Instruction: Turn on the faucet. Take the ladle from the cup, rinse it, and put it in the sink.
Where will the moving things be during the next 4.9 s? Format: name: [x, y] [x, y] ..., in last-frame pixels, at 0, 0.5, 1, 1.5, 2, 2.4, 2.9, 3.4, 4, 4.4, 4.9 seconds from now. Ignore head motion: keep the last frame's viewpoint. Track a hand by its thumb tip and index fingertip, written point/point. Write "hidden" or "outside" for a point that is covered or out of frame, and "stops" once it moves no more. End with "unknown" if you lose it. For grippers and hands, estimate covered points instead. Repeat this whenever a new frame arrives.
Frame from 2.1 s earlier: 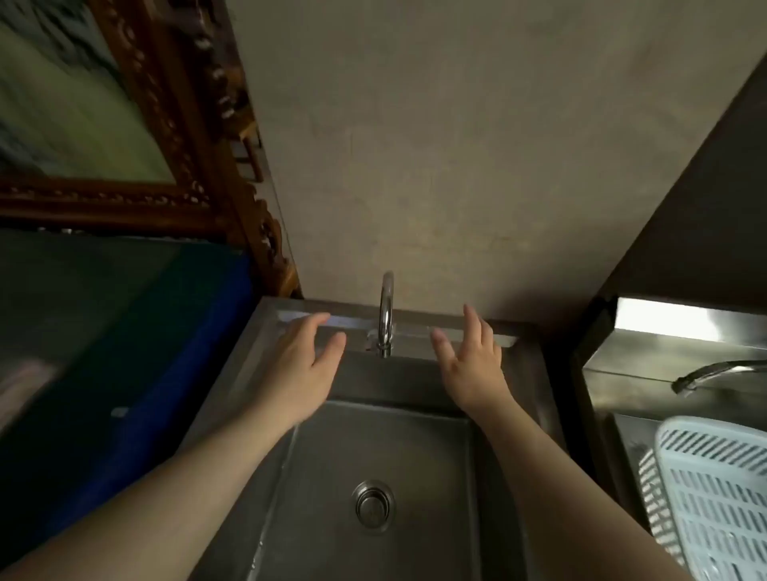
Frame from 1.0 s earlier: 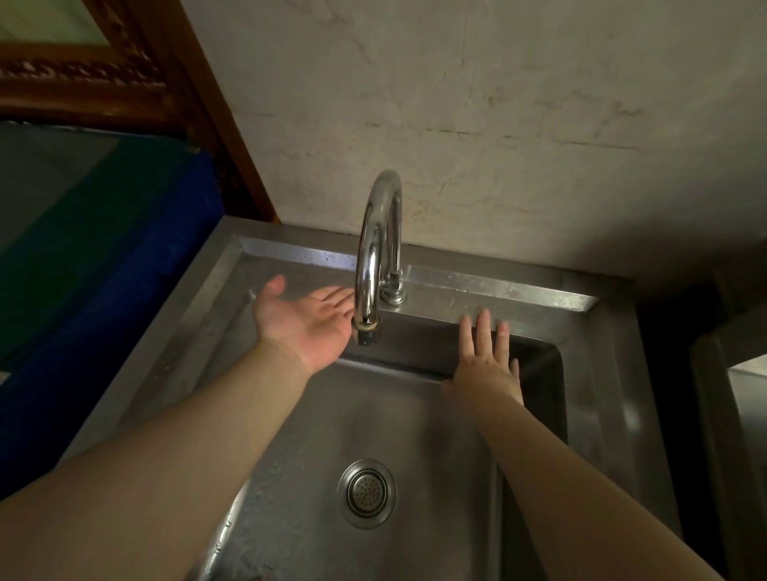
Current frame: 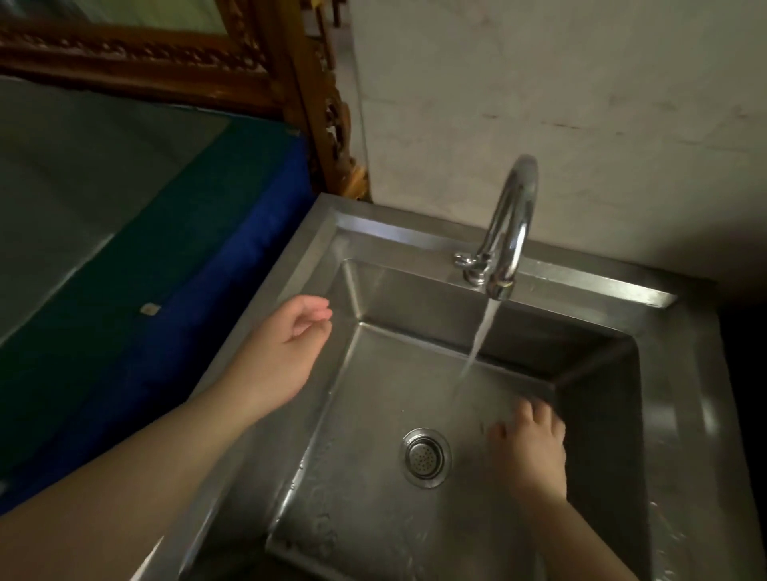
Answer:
twisted metal bar spoon with fork end: hidden hidden outside outside outside outside outside outside [303, 459] [555, 437] [549, 409]
left hand: [327, 321]/[336, 305] outside outside outside outside outside outside outside [154, 443]/[166, 436] [424, 379]/[439, 373] [490, 333]/[493, 327]
right hand: [498, 427]/[516, 403] [150, 468]/[159, 442] outside outside outside outside outside outside [356, 454]/[328, 457] [599, 459]/[575, 449] [566, 436]/[553, 426]

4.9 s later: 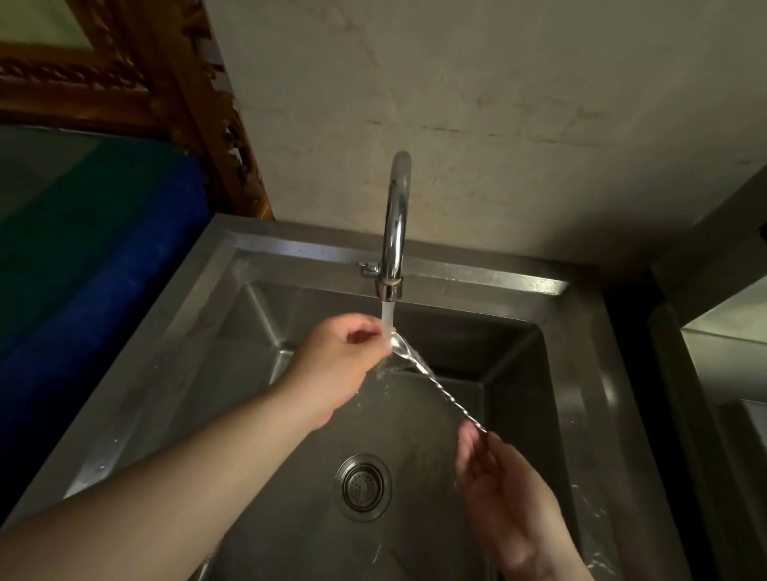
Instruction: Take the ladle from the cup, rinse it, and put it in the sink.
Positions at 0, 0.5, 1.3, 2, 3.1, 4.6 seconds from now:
twisted metal bar spoon with fork end: [461, 410] [384, 367] [410, 440] [368, 358] [401, 400] [407, 495]
left hand: [394, 339]/[397, 332] [372, 341]/[383, 338] [396, 343]/[408, 329] [304, 302]/[309, 306] [388, 387]/[403, 385] [246, 410]/[217, 376]
right hand: [484, 434]/[470, 427] [382, 338]/[366, 353] [397, 371]/[382, 392] [421, 392]/[416, 399] [410, 416]/[411, 408] [409, 514]/[406, 516]

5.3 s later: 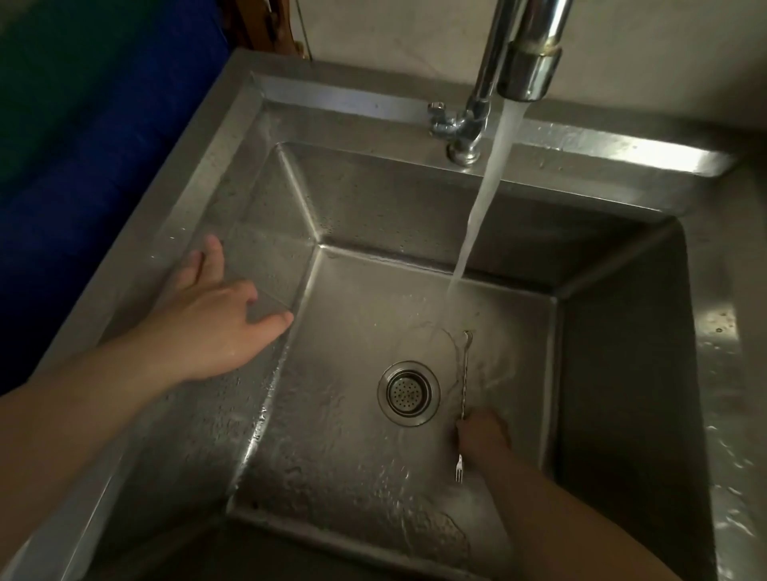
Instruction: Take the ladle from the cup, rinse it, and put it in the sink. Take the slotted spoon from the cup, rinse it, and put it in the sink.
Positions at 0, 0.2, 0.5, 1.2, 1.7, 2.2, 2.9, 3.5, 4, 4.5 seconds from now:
twisted metal bar spoon with fork end: [463, 405] [465, 406] [479, 426] stops
twisted metal bar spoon with fork end: hidden hidden hidden outside outside outside outside [331, 374] [589, 349] [558, 301]
left hand: [293, 307]/[261, 292] [293, 308]/[263, 292] [247, 305]/[219, 234] outside outside outside outside [138, 312]/[154, 308] [439, 245]/[446, 246] [490, 224]/[502, 231]
right hand: [464, 426]/[462, 433] [464, 426]/[462, 439] [433, 426]/[433, 446] outside outside outside outside [465, 353]/[436, 333] [617, 376]/[599, 377] [542, 289]/[529, 288]

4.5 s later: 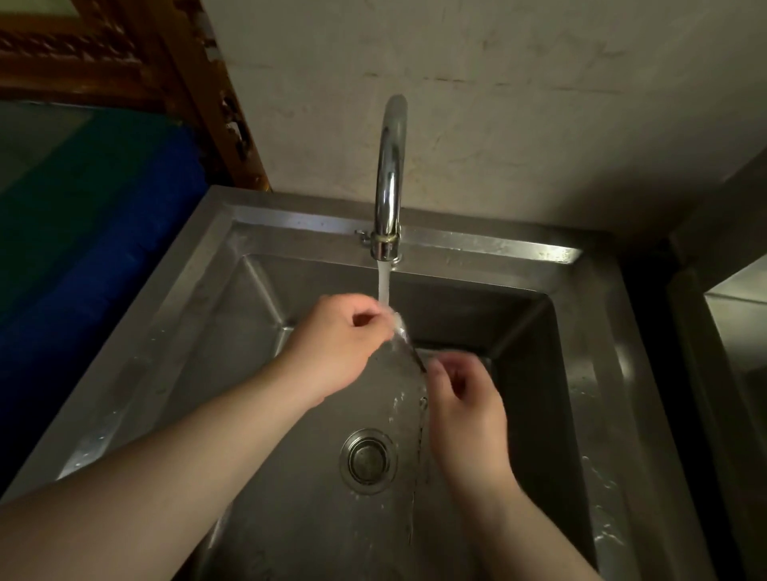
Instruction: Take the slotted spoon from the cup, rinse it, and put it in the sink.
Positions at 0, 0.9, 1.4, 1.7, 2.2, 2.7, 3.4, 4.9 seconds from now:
twisted metal bar spoon with fork end: [428, 374] [390, 374] [395, 361] [381, 344] [371, 336] [397, 363] [400, 409] [396, 461]
left hand: [392, 320]/[400, 325] [373, 307]/[384, 299] [396, 292]/[406, 298] [367, 281]/[380, 279] [358, 354]/[364, 348] [393, 371]/[404, 375] [394, 374]/[409, 356] [229, 393]/[215, 347]
right hand: [433, 363]/[425, 363] [377, 338]/[360, 353] [390, 370]/[376, 373] [386, 371]/[374, 378] [379, 311]/[378, 319] [380, 311]/[377, 312] [381, 486]/[389, 481] [388, 495]/[392, 499]

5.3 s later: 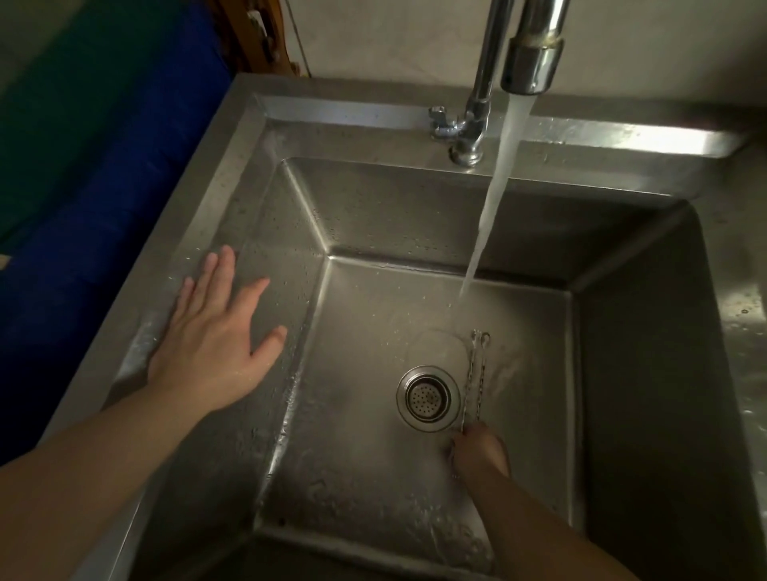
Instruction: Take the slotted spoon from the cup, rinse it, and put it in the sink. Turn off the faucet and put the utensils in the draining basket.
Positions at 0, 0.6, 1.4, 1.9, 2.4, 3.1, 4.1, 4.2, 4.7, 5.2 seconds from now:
twisted metal bar spoon with fork end: [479, 395] [479, 395] [479, 395] [479, 395] [479, 395] [480, 404] [487, 406] [493, 402] [673, 451] hidden
twisted metal bar spoon with fork end: [466, 401] [460, 407] [460, 407] [460, 407] [460, 407] [470, 400] [443, 393] [445, 385] [467, 478] hidden
left hand: [280, 324]/[260, 271] [281, 328]/[258, 269] [280, 329]/[256, 265] [281, 328]/[256, 264] [283, 329]/[258, 265] [467, 412]/[456, 418] [437, 420]/[436, 415] [438, 412]/[436, 412] [444, 457]/[443, 463] unknown
right hand: [457, 434]/[459, 440] [497, 230]/[489, 191] [451, 203]/[433, 119] [457, 223]/[432, 139] [488, 327]/[492, 309] [478, 414]/[483, 423] [476, 420]/[479, 423] [485, 417]/[491, 420] [601, 470]/[601, 477] unknown

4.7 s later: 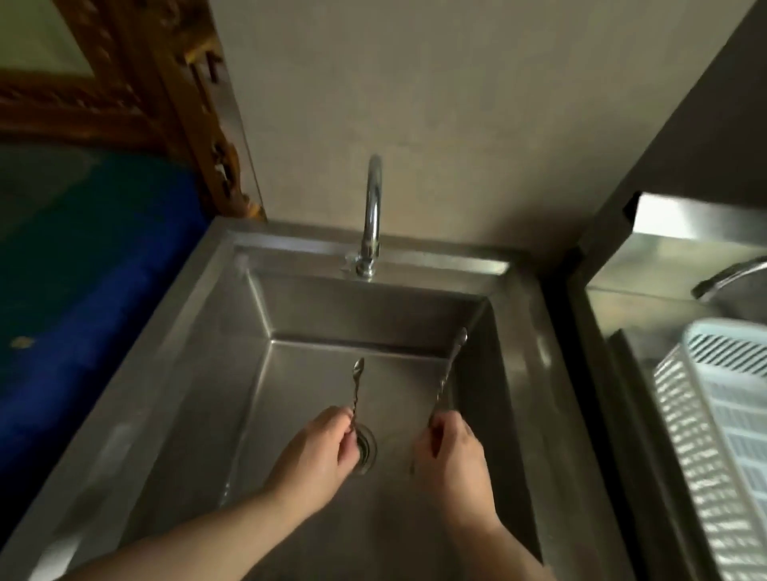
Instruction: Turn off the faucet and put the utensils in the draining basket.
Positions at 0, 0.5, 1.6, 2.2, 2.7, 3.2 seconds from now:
twisted metal bar spoon with fork end: [439, 401] outside outside outside outside hidden
twisted metal bar spoon with fork end: [354, 422] [496, 322] outside outside outside hidden
left hand: [350, 440]/[348, 439] [458, 394]/[465, 384] outside outside/[751, 507] outside/[736, 481] outside
right hand: [425, 429]/[426, 433] [570, 428]/[589, 435] outside outside outside outside

